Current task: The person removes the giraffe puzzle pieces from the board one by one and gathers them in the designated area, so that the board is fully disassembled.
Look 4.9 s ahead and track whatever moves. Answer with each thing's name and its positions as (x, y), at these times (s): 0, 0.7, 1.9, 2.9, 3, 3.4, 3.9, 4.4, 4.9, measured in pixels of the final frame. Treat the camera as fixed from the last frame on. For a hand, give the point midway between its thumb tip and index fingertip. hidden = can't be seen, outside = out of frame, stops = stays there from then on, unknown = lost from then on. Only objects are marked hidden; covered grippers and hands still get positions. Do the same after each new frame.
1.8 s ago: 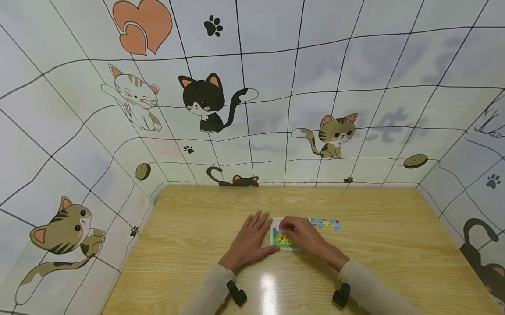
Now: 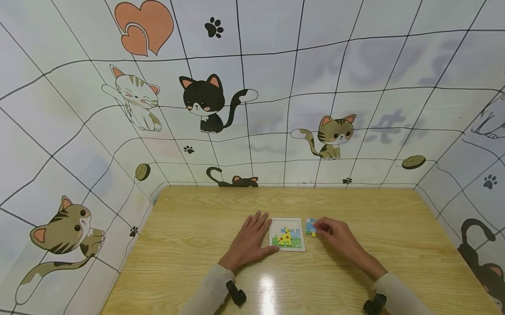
right hand: (318, 230) (318, 230) (318, 230) (296, 231) (295, 231) (290, 233) stops

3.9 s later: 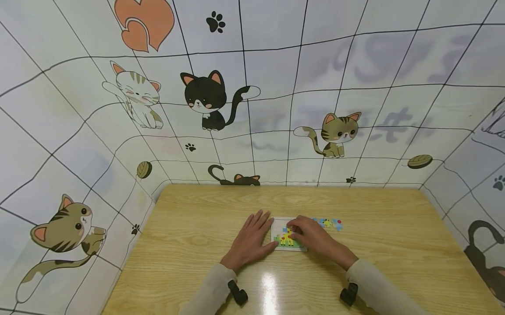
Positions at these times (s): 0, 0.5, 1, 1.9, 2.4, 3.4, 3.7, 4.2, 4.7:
yellow giraffe body puzzle piece: (288, 234) (288, 234) (288, 233) (290, 233) (311, 229) (327, 231) (328, 234) stops
right hand: (292, 232) (291, 233) (291, 232) (295, 230) (316, 225) (336, 226) stops

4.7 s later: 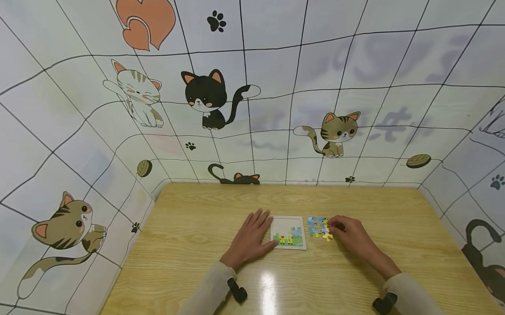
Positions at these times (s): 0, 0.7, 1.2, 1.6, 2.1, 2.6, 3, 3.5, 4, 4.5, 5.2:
right hand: (332, 227) (331, 228) (324, 230) (316, 231) (310, 234) (305, 235) (304, 235) (303, 235) (303, 235) (303, 232) (305, 231)

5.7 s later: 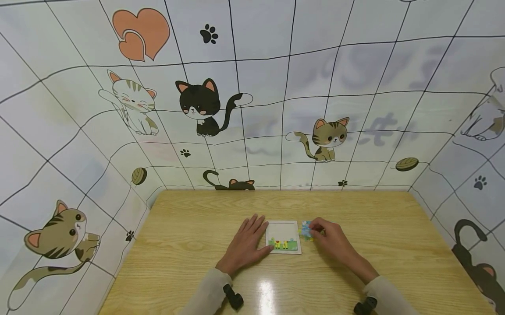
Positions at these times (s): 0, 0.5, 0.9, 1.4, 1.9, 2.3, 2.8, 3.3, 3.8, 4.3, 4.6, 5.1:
light blue puzzle piece: (306, 230) (318, 230) (324, 231) (323, 227) (321, 227) (324, 229) (333, 234) (333, 236) (334, 236) hidden hidden hidden
right hand: (312, 231) (326, 229) (332, 229) (330, 225) (327, 223) (331, 224) (340, 232) (340, 235) (339, 234) (327, 233) (317, 233) (302, 234)

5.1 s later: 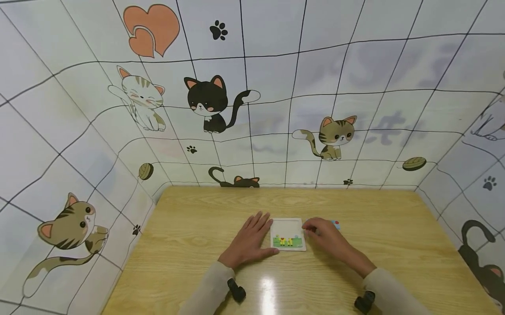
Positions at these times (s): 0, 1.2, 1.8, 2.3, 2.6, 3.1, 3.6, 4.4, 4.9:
right hand: (307, 232) (286, 242) (285, 244) (285, 244) (285, 244) (285, 243) (285, 243) (286, 242) (287, 238)

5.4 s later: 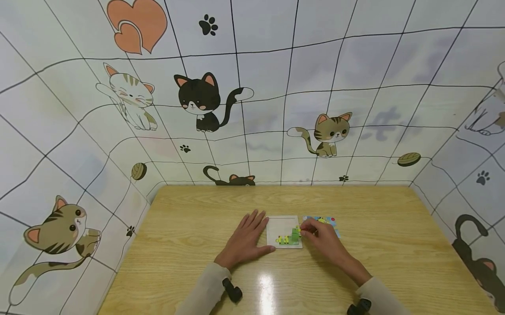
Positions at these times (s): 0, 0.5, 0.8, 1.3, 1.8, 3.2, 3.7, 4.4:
green corner puzzle piece: (297, 234) (308, 239) (312, 241) (312, 242) (312, 242) (311, 244) hidden hidden
right hand: (304, 232) (315, 236) (318, 238) (317, 239) (317, 239) (316, 241) (306, 239) (294, 238)

